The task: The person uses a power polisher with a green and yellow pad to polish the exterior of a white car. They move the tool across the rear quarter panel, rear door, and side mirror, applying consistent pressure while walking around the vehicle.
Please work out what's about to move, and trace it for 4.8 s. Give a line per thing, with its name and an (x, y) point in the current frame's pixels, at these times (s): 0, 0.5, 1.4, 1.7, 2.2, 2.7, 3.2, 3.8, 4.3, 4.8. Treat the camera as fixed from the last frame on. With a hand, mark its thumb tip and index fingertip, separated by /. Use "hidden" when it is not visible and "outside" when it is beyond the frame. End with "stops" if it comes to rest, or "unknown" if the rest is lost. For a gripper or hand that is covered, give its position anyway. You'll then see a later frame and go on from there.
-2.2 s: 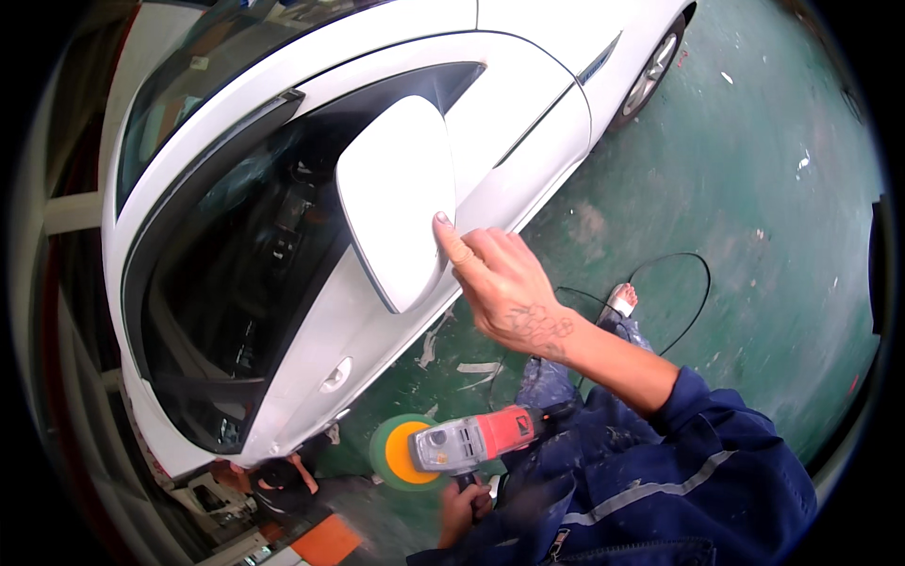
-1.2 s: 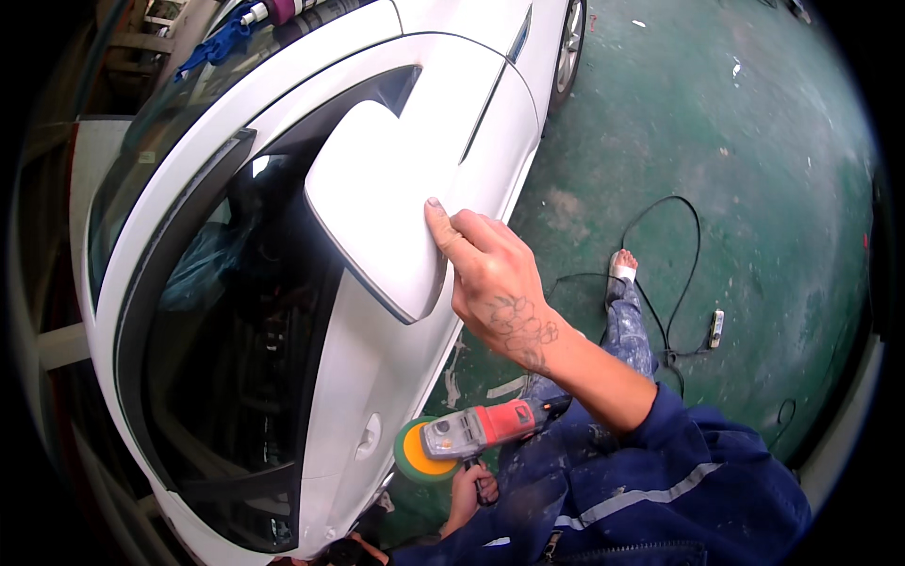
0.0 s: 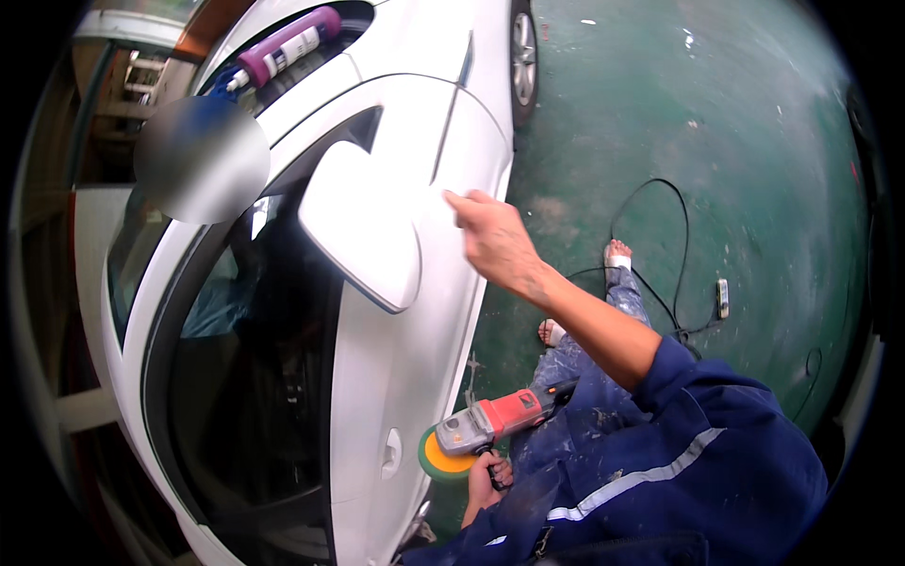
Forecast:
red and grey power polisher with green and yellow pad: (484, 422) (482, 415) (517, 400) (533, 378) (419, 291) (315, 256) (273, 257) (290, 171) (311, 174) (355, 217)
left hand: (496, 457)/(491, 455) (470, 437)/(461, 447) (528, 442)/(521, 443) (502, 401)/(500, 395) (355, 318)/(364, 293) (301, 309)/(316, 290) (248, 308)/(260, 309) (253, 190)/(260, 200) (292, 166)/(299, 181) (363, 235)/(370, 243)
right hand: (468, 220)/(446, 199) (659, 409)/(660, 413) (577, 405)/(556, 373) (555, 354)/(540, 327) (530, 221)/(502, 186) (404, 91)/(377, 79) (354, 115)/(354, 109) (399, 88)/(395, 94) (415, 102)/(405, 106) (447, 160)/(428, 165)

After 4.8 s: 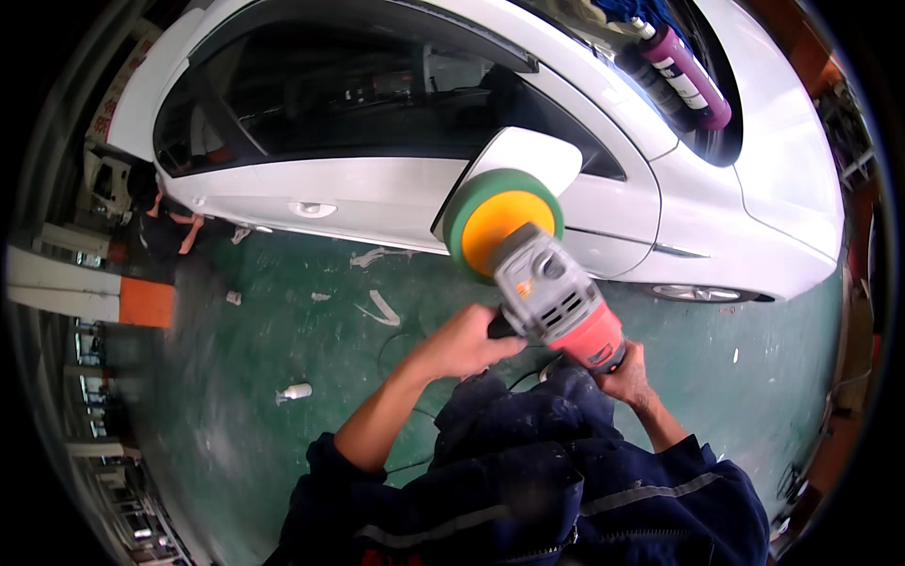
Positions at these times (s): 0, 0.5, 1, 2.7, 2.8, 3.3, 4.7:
red and grey power polisher with green and yellow pad: (547, 287) (499, 312) (460, 322) (450, 348) (442, 350) (475, 332) (567, 260)
left hand: (523, 345)/(519, 331) (470, 350)/(479, 322) (441, 347)/(443, 332) (428, 391)/(443, 364) (425, 391)/(439, 365) (456, 398)/(462, 388) (600, 312)/(607, 312)
right hand: (589, 366)/(590, 343) (542, 340)/(555, 322) (501, 326)/(517, 311) (492, 378)/(504, 356) (493, 379)/(505, 357) (503, 374)/(510, 347) (524, 364)/(528, 328)

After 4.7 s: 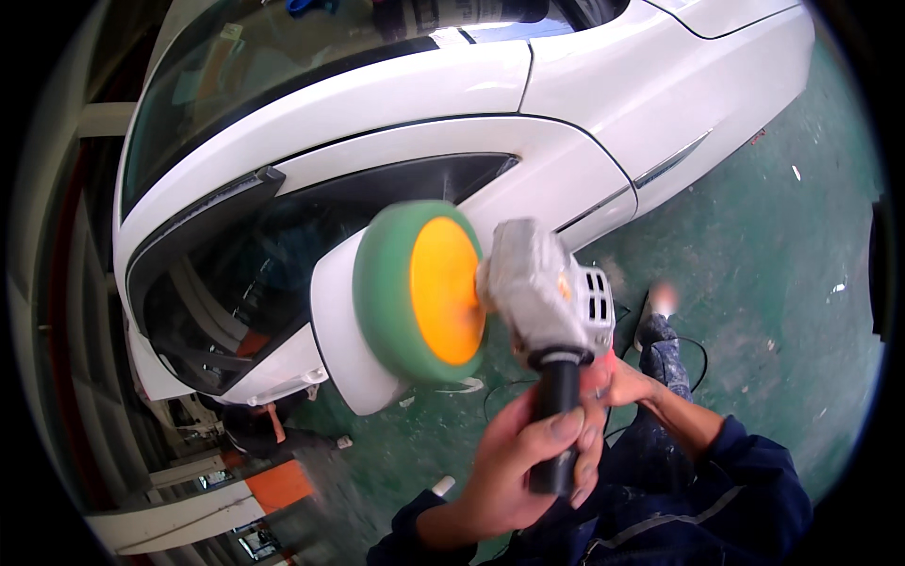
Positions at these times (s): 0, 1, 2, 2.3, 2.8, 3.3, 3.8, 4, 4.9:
red and grey power polisher with green and yellow pad: (537, 300) (542, 379) (627, 260) (621, 289) (618, 287) (635, 266) (631, 258) (638, 266) (561, 405)
left hand: (560, 429)/(595, 385) (511, 509)/(547, 473) (615, 334)/(617, 303) (609, 352)/(607, 317) (599, 357)/(602, 323) (611, 351)/(617, 330) (619, 338)/(624, 300) (632, 344)/(636, 309) (573, 451)/(569, 437)
right hand: (577, 414)/(562, 371) (594, 404)/(589, 377) (722, 274)/(729, 255) (723, 297)/(727, 280) (738, 317)/(746, 303) (745, 318)/(758, 307) (728, 292)/(727, 264) (750, 294)/(748, 267) (514, 173)/(554, 176)

